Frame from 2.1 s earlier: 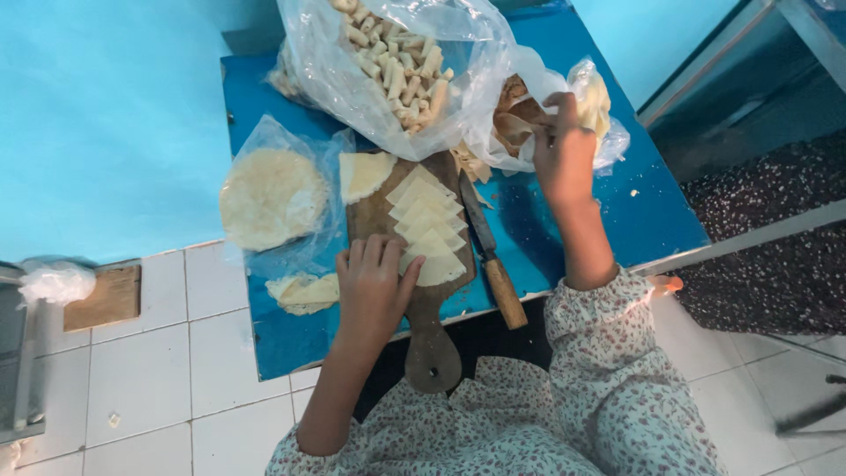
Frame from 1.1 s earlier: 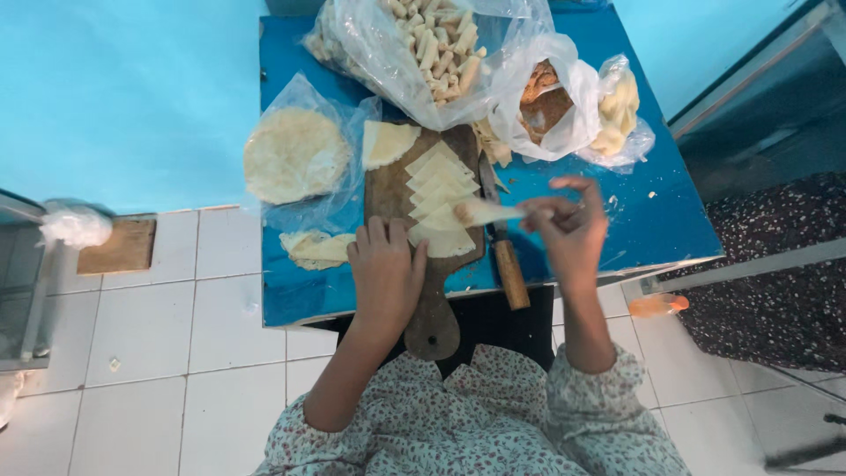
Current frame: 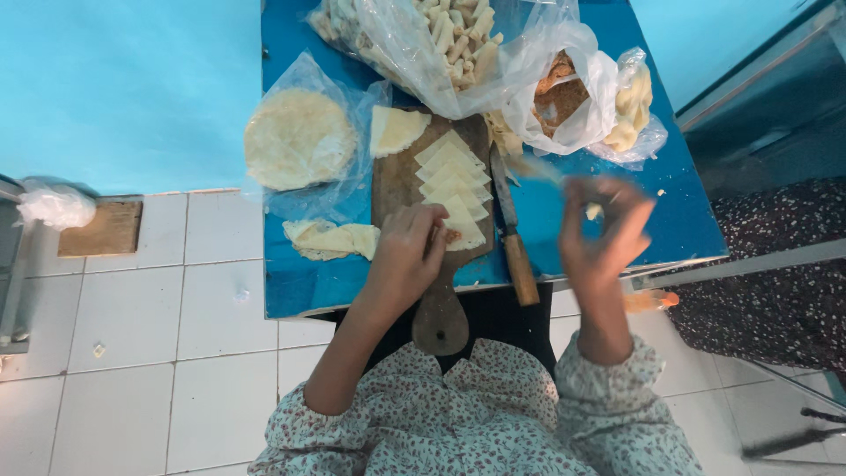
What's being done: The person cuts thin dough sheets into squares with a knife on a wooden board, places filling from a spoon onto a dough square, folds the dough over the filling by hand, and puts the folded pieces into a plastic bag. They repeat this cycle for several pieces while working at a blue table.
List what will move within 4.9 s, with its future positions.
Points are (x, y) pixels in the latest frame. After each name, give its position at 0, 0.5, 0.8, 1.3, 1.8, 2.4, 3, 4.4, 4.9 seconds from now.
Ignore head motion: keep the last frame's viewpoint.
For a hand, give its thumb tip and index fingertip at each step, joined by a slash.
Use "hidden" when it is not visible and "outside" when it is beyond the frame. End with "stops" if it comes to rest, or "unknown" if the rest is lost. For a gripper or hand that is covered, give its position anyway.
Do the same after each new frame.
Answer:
small white plastic spoon: (539, 169) (558, 118) stops
left hand: (440, 232)/(441, 217) (449, 242)/(453, 223) (452, 244)/(456, 226) (454, 250)/(462, 225) (456, 253)/(465, 226) (458, 248)/(461, 228) (447, 258)/(450, 242) (448, 252)/(441, 240) (441, 242)/(444, 234)
right hand: (571, 185)/(602, 180) (484, 249)/(495, 213) (483, 245)/(497, 214) (489, 244)/(505, 212) (496, 241)/(505, 215) (472, 240)/(502, 218) (472, 265)/(477, 237) (464, 256)/(473, 224) (466, 241)/(487, 201)

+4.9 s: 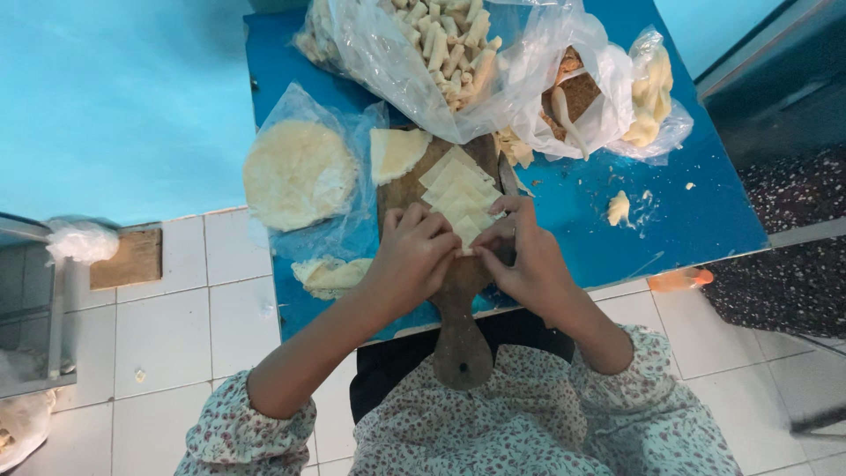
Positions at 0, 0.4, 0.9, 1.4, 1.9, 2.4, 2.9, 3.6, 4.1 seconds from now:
thin dough wrapper: (465, 242) (465, 242) (466, 241) (469, 239) (465, 216) (480, 197) (476, 16) hidden hidden
left hand: (452, 257)/(455, 249) (456, 250)/(452, 245) (458, 253)/(453, 247) (453, 248)/(458, 237) (451, 240)/(455, 201) (456, 235)/(455, 217) (455, 230)/(452, 216) (443, 238)/(437, 224) (442, 236)/(436, 219)
right hand: (478, 251)/(496, 210) (478, 255)/(483, 234) (479, 247)/(483, 218) (480, 248)/(484, 230) (494, 243)/(477, 213) (493, 205)/(510, 170) (506, 64)/(529, 29) (577, 109)/(580, 85) (563, 133)/(542, 90)

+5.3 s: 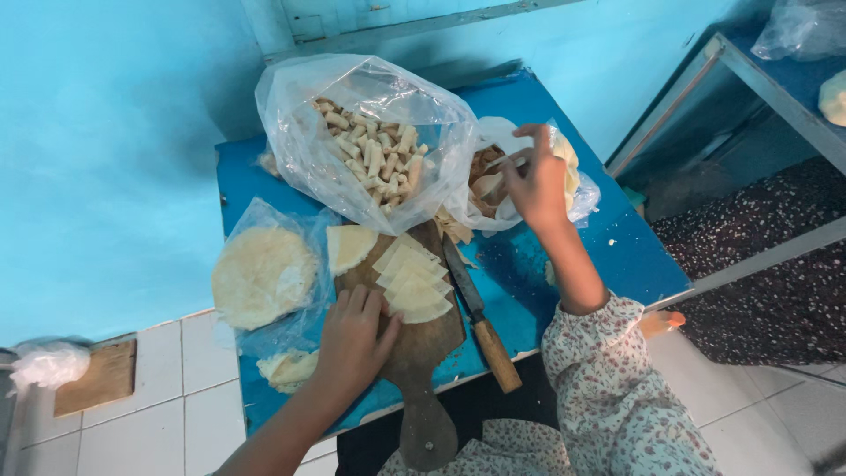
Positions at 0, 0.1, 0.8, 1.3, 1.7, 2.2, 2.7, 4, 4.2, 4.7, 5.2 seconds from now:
small white plastic spoon: (492, 182) (497, 177) (499, 176) (471, 262) (446, 293) (502, 228) (493, 198) stops
left hand: (399, 318)/(383, 312) (396, 313)/(378, 309) (405, 302)/(397, 298) (403, 303)/(397, 282) (405, 302)/(398, 276) (416, 309)/(416, 283) (420, 312)/(427, 281) (416, 311)/(421, 278) (415, 310)/(418, 278) (416, 326)/(415, 285) (409, 303)/(411, 268)
right hand: (507, 162)/(519, 134) (517, 157)/(534, 132) (520, 158)/(541, 137) (508, 247)/(525, 218) (484, 299)/(497, 280) (534, 231)/(560, 222) (458, 302)/(462, 277) (433, 307)/(436, 277) (428, 313)/(431, 280) (433, 312)/(427, 287) (430, 302)/(429, 270)

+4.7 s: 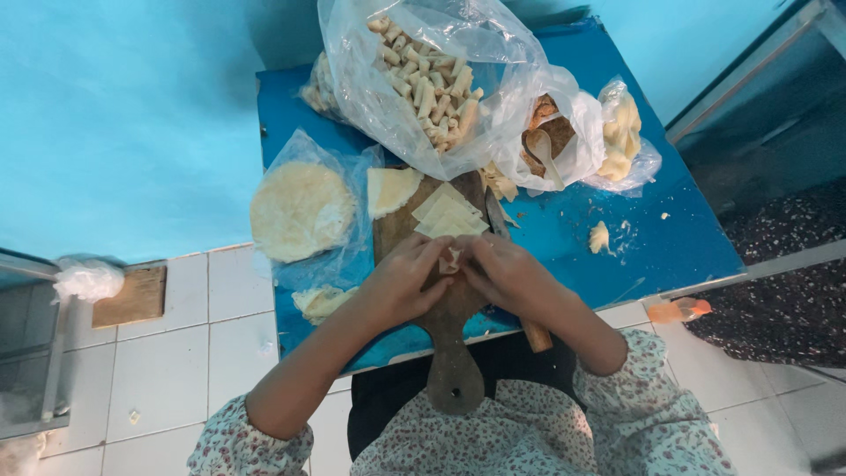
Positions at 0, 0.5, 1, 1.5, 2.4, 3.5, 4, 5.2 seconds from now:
thin dough wrapper: (451, 258) (449, 248) (452, 246) (448, 251) (452, 255) (442, 226) (456, 227) hidden
left hand: (446, 281)/(451, 239) (440, 257)/(448, 222) (441, 254)/(446, 235) (438, 256)/(441, 251) (441, 258)/(442, 247) (437, 247)/(437, 209) (438, 249)/(456, 231) (437, 252)/(429, 236)
right hand: (465, 270)/(462, 244) (462, 259)/(466, 227) (462, 260)/(456, 230) (466, 254)/(465, 221) (464, 253)/(464, 227) (464, 240)/(454, 214) (474, 231)/(482, 194) (575, 142)/(587, 124)

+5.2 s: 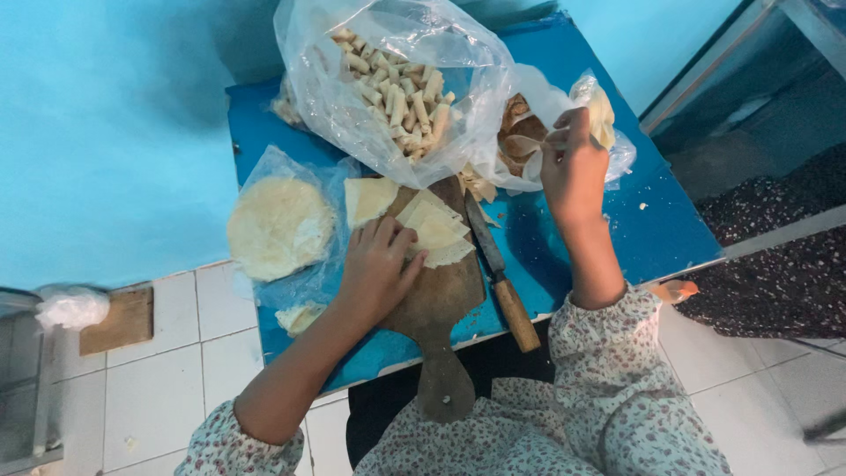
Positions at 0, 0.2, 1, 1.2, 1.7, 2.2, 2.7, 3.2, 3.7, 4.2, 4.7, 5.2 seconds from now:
small white plastic spoon: (534, 144) (527, 146) (501, 192) (468, 232) (457, 250) (514, 181) hidden hidden hidden hidden hidden hidden
left hand: (421, 256)/(412, 240) (418, 258)/(404, 238) (411, 254)/(408, 245) (414, 251)/(406, 238) (417, 251)/(407, 237) (421, 254)/(419, 239) (430, 255)/(429, 234) (436, 258)/(430, 252) (439, 264)/(440, 255) (433, 277)/(435, 258) (433, 252)/(434, 245) (433, 263)/(429, 252)
right hand: (550, 137)/(560, 119) (540, 143)/(551, 121) (544, 181)/(563, 161) (501, 226)/(518, 206) (494, 259)/(501, 256) (553, 195)/(595, 192) (471, 251)/(474, 218) (467, 249)/(467, 211) (449, 261)/(452, 231) (459, 261)/(447, 232) (454, 250)/(454, 216) (454, 256)/(454, 232)

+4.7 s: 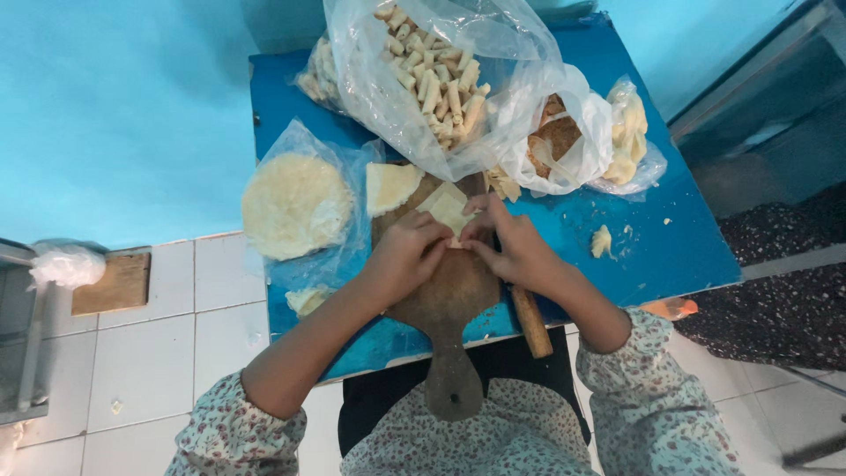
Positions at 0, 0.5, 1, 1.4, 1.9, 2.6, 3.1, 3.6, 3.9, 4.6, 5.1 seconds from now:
thin dough wrapper: (456, 234) (455, 237) (456, 234) (454, 230) (453, 233) (453, 237) (454, 235) (449, 229) (450, 231) (448, 216) (450, 212)
left hand: (446, 246)/(448, 238) (444, 256)/(442, 246) (445, 244)/(448, 235) (443, 236)/(448, 230) (439, 244)/(445, 233) (439, 245)/(439, 237) (444, 240)/(442, 229) (433, 232)/(437, 227) (437, 233)/(443, 223) (441, 235)/(444, 199) (437, 226)/(441, 210)
right hand: (468, 246)/(471, 212) (467, 252)/(471, 228) (466, 240)/(473, 212) (470, 238)/(471, 215) (470, 238)/(472, 209) (467, 239)/(468, 214) (467, 236)/(461, 210) (461, 231)/(458, 202) (463, 231)/(461, 206) (469, 232)/(460, 215) (471, 229)/(461, 204)

